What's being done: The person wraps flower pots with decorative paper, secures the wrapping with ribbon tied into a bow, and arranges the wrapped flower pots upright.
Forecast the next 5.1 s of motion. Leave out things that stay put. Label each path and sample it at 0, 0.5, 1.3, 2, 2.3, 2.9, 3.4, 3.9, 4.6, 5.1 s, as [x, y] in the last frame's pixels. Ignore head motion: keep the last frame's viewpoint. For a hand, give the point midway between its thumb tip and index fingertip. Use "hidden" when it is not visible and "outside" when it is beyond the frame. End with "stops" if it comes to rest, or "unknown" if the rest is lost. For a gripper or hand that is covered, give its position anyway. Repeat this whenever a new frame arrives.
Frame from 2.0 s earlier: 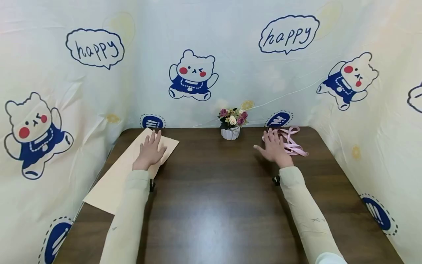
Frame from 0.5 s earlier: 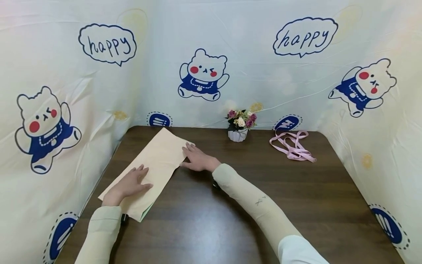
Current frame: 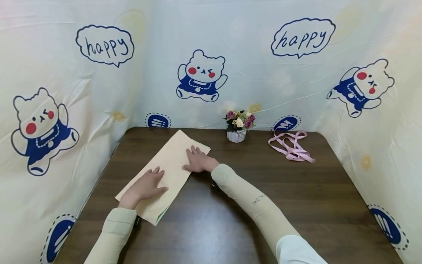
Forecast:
peach and green wrapping paper: [166, 174] [175, 176] [193, 177] [210, 182] [221, 184] [239, 186] [247, 186] stops
left hand: [159, 180] [168, 183] [185, 190] [206, 198] [216, 202] [235, 212] [241, 214] stops
right hand: [178, 157] [184, 160] [199, 160] [215, 165] [223, 167] [238, 167] [244, 166] [245, 166] [253, 164] [262, 173]

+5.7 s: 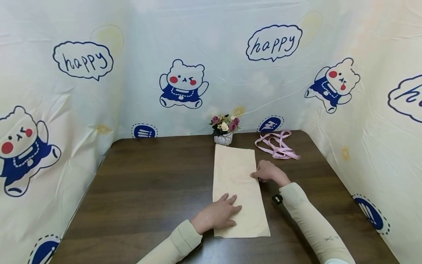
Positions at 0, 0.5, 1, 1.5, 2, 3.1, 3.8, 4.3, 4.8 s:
peach and green wrapping paper: [238, 188] [238, 188] [238, 188] [238, 187] [234, 191] [220, 191] [216, 189] [219, 187] [224, 188]
left hand: [233, 217] [233, 218] [233, 215] [230, 186] [225, 171] [199, 168] [176, 171] [174, 172] [176, 175]
right hand: [249, 178] [250, 177] [252, 176] [243, 171] [225, 171] [223, 185] [229, 203] [234, 200] [242, 200]

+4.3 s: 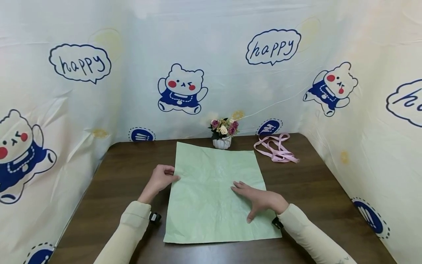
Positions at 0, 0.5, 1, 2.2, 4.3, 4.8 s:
left hand: [172, 176] [174, 178] [173, 177] [194, 158] unknown
right hand: [233, 204] [242, 204] [241, 213] [241, 213] unknown

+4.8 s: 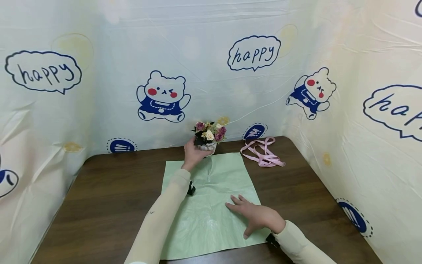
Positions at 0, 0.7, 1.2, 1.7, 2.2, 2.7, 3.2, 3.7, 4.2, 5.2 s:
peach and green wrapping paper: [210, 200] [208, 201] [206, 198] [204, 195] [202, 193] [200, 196] [201, 193] stops
small white pot of flowers: [208, 138] [208, 140] [209, 146] [214, 154] [216, 157] [218, 160] [221, 163] [224, 168] [230, 173] [230, 176]
left hand: [200, 143] [196, 144] [200, 152] [203, 160] [205, 163] [206, 166] [207, 171] [209, 173] [213, 175] [213, 178]

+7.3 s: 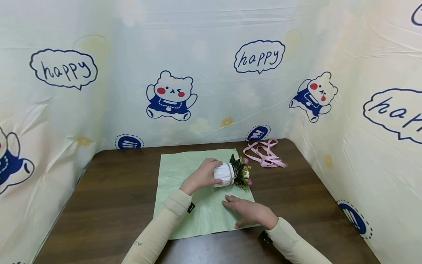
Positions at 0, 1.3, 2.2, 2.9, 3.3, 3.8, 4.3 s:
left hand: [217, 173] [160, 171] [150, 182] [153, 184] [157, 186] [165, 179] [194, 174]
right hand: [223, 216] [211, 173] [210, 175] stops

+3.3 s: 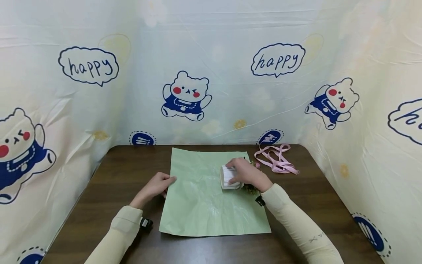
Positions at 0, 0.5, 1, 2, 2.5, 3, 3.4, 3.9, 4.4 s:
peach and green wrapping paper: [213, 189] [214, 190] [218, 191] [229, 190] [231, 191] [233, 191] [235, 191] [236, 190] [240, 187]
small white pot of flowers: [238, 177] [239, 177] [240, 177] [246, 182] [247, 184] [254, 181] [254, 181] [254, 181] hidden
left hand: [168, 183] [177, 177] [206, 175] [229, 172] [232, 172] [235, 172] [238, 173] [241, 178] [226, 173]
right hand: [220, 175] [220, 177] [221, 178] [226, 176] [226, 177] [233, 169] [238, 162] [240, 165] [247, 166]

